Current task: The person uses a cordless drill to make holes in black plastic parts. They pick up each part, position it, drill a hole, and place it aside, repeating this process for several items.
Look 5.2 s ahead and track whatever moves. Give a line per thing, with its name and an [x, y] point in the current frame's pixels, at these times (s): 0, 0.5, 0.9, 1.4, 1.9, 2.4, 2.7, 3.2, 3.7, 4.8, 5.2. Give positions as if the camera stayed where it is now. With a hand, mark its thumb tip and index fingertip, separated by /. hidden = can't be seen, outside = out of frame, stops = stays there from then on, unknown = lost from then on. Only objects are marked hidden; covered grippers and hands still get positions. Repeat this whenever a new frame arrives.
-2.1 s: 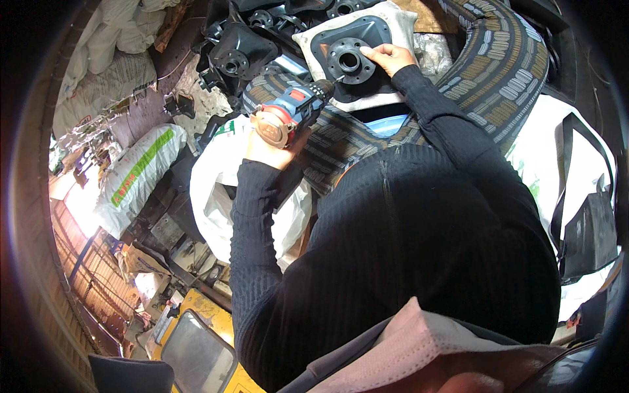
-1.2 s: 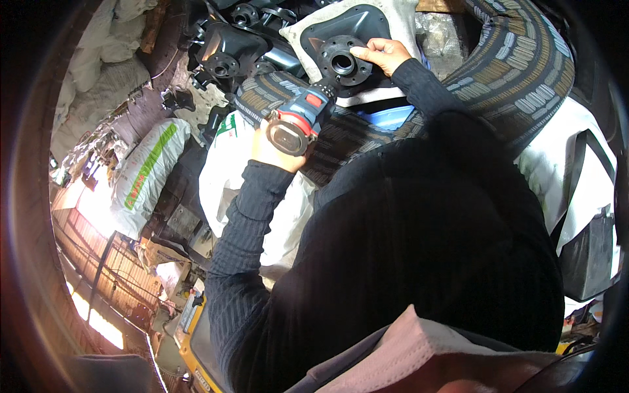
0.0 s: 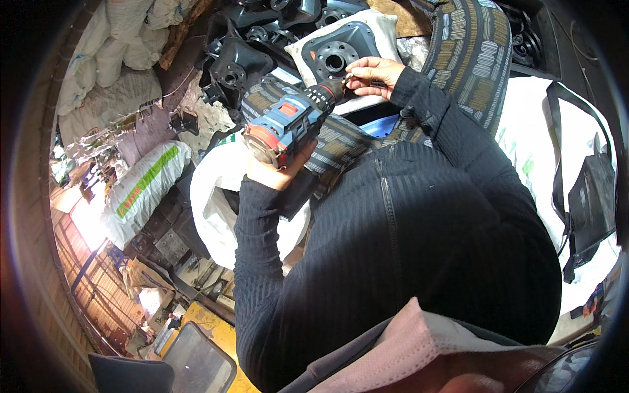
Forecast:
blue and red cordless drill: [293, 120] [321, 140] [306, 103] [314, 104] [309, 91] [310, 107] [296, 116] [295, 116] [281, 79] [300, 74] [304, 128]
black plastic horn with flange: [340, 55] [340, 55] [341, 56] [341, 55] [340, 55] [341, 51] [341, 51] [341, 51] [343, 58] [342, 46] [342, 42]
left hand: [310, 151]/[296, 128] [317, 160]/[306, 128] [315, 128]/[296, 104] [314, 131]/[302, 109] [316, 119]/[296, 97] [332, 133]/[319, 104] [313, 139]/[303, 118] [310, 136]/[303, 116] [295, 99]/[289, 73] [302, 101]/[297, 80] [312, 146]/[299, 131]
right hand: [355, 70]/[348, 70] [357, 80]/[350, 82] [351, 57]/[355, 61] [346, 62]/[352, 69] [345, 57]/[354, 66] [364, 41]/[338, 67] [355, 57]/[343, 69] [352, 71]/[344, 72] [353, 60]/[357, 60] [346, 68]/[355, 75] [345, 47]/[354, 53]

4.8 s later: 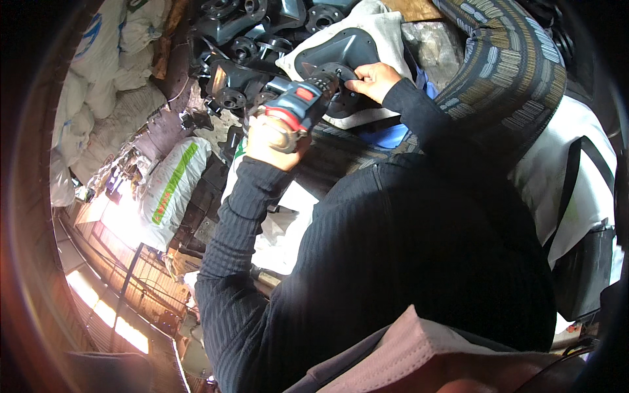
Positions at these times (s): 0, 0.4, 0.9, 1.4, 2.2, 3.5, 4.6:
blue and red cordless drill: [298, 108] [311, 171] [340, 213] [340, 213] [340, 213] [340, 213] [334, 195]
black plastic horn with flange: [338, 68] [337, 64] [199, 9] [217, 94] hidden hidden hidden
black plastic horn: hidden hidden hidden hidden hidden [282, 145] [330, 108]
black round flange with holes: hidden hidden hidden hidden hidden [343, 54] [334, 96]
left hand: [305, 136]/[295, 112] [322, 184]/[308, 167] [292, 230]/[282, 224] [283, 177]/[277, 178] [338, 174]/[333, 166] [241, 127]/[243, 114] [326, 191]/[316, 163]
right hand: [347, 87]/[358, 89] [342, 64]/[354, 63] [195, 13]/outside [237, 99]/[241, 73] unknown

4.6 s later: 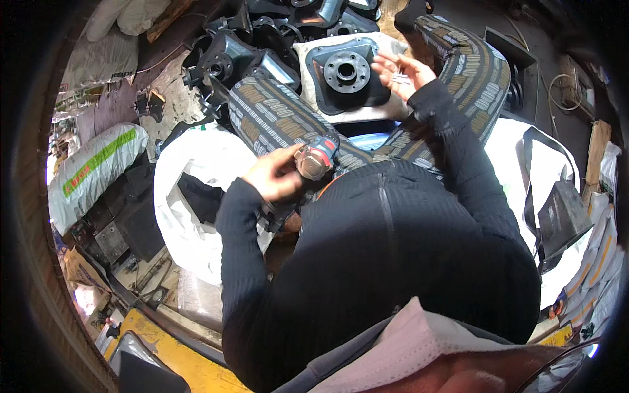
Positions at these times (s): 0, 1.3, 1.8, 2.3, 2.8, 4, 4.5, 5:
blue and red cordless drill: [316, 159] [331, 132] [279, 94] [281, 70] [289, 62] [280, 76] [280, 66] [286, 70]
black plastic horn: [347, 77] [347, 77] [342, 70] [345, 67] [346, 67] [340, 68] stops
black round flange with holes: [347, 72] [347, 72] [338, 73] [335, 69] [333, 70] [332, 79] [331, 74] [333, 82]
handful of silver screws: [400, 79] [362, 91] hidden hidden hidden hidden hidden hidden
left hand: [299, 164]/[300, 129] [328, 148]/[325, 106] [283, 121]/[278, 99] [284, 100]/[284, 75] [290, 94]/[287, 73] [279, 107]/[261, 82] [268, 97]/[269, 79] [278, 103]/[267, 75]
right hand: [400, 56]/[378, 54] [361, 62]/[341, 63] [363, 60]/[364, 67] [350, 60]/[352, 70] [344, 57]/[350, 70] [347, 72]/[359, 83] [344, 68]/[358, 79] [343, 76]/[361, 87]

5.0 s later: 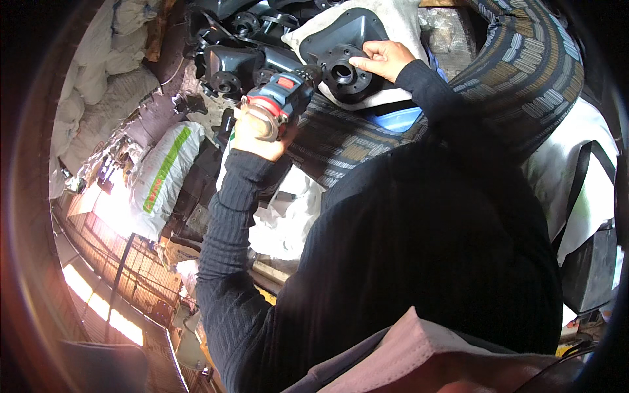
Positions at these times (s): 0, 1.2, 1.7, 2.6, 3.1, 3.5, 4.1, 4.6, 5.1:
blue and red cordless drill: [280, 98] [305, 175] [304, 173] [296, 130] [303, 134] [313, 136] [320, 156] [311, 162] [304, 167]
black plastic horn: [346, 54] [342, 71] [342, 71] [345, 56] [343, 57] [345, 57] [345, 68] stops
handful of silver screws: hidden [386, 90] [385, 102] hidden hidden hidden [381, 84] [377, 105] [382, 102]
left hand: [290, 127]/[268, 99] [331, 190]/[318, 173] [325, 190]/[315, 177] [314, 153]/[292, 126] [317, 154]/[299, 123] [320, 151]/[308, 123] [344, 179]/[324, 153] [333, 186]/[317, 160] [327, 189]/[314, 166]
right hand: [351, 64]/[378, 66] [371, 65]/[346, 71] [363, 89]/[352, 83] [357, 49]/[368, 53] [354, 57]/[375, 68] [356, 62]/[377, 72] [377, 75]/[351, 61] [371, 106]/[341, 76] [368, 104]/[344, 76]

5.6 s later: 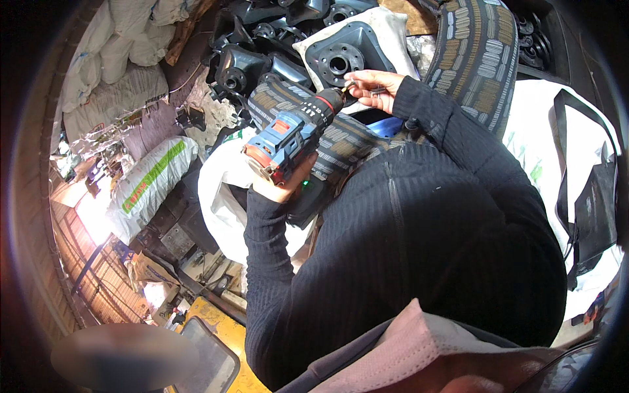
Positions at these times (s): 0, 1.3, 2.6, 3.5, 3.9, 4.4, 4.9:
blue and red cordless drill: [290, 138] [306, 110] [320, 96] [298, 130] [304, 132] [317, 131] [294, 87]
left hand: [308, 161]/[303, 145] [322, 139]/[301, 104] [334, 123]/[329, 102] [323, 151]/[317, 131] [325, 145]/[321, 127] [327, 148]/[321, 118] [311, 109]/[306, 86]
right hand: [360, 74]/[350, 78] [357, 55]/[360, 60] [371, 48]/[363, 60] [365, 65]/[348, 64] [365, 60]/[357, 64] [355, 66]/[355, 72] [364, 56]/[363, 59]

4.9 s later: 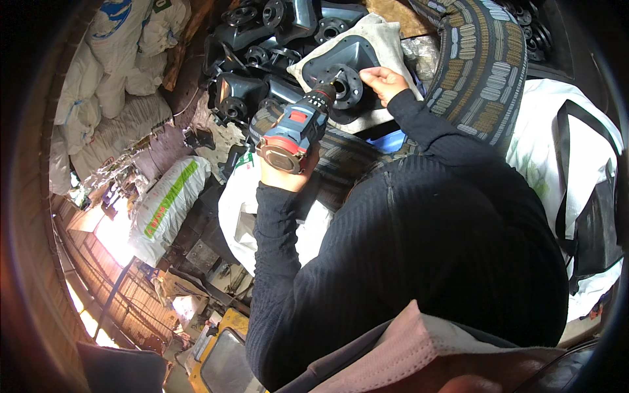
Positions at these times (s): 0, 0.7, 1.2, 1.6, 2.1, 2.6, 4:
blue and red cordless drill: [295, 131] [301, 109] [306, 103] [341, 187] [344, 196] stops
black plastic horn: [342, 76] [346, 73] [344, 75] [329, 57] [248, 80] [244, 117] hidden
black round flange with holes: [339, 86] [339, 88] [337, 88] [321, 64] [235, 82] hidden hidden
left hand: [315, 146]/[306, 124] [308, 129]/[308, 110] [310, 127]/[312, 111] [351, 199]/[330, 167] [331, 203]/[318, 179] [301, 102]/[293, 93] [244, 54]/[237, 46]
right hand: [360, 74]/[360, 76] [351, 94]/[351, 90] [349, 90]/[349, 88] [333, 50]/[336, 45] [243, 57]/[250, 58] [311, 35]/[276, 63] [340, 54]/[327, 54]

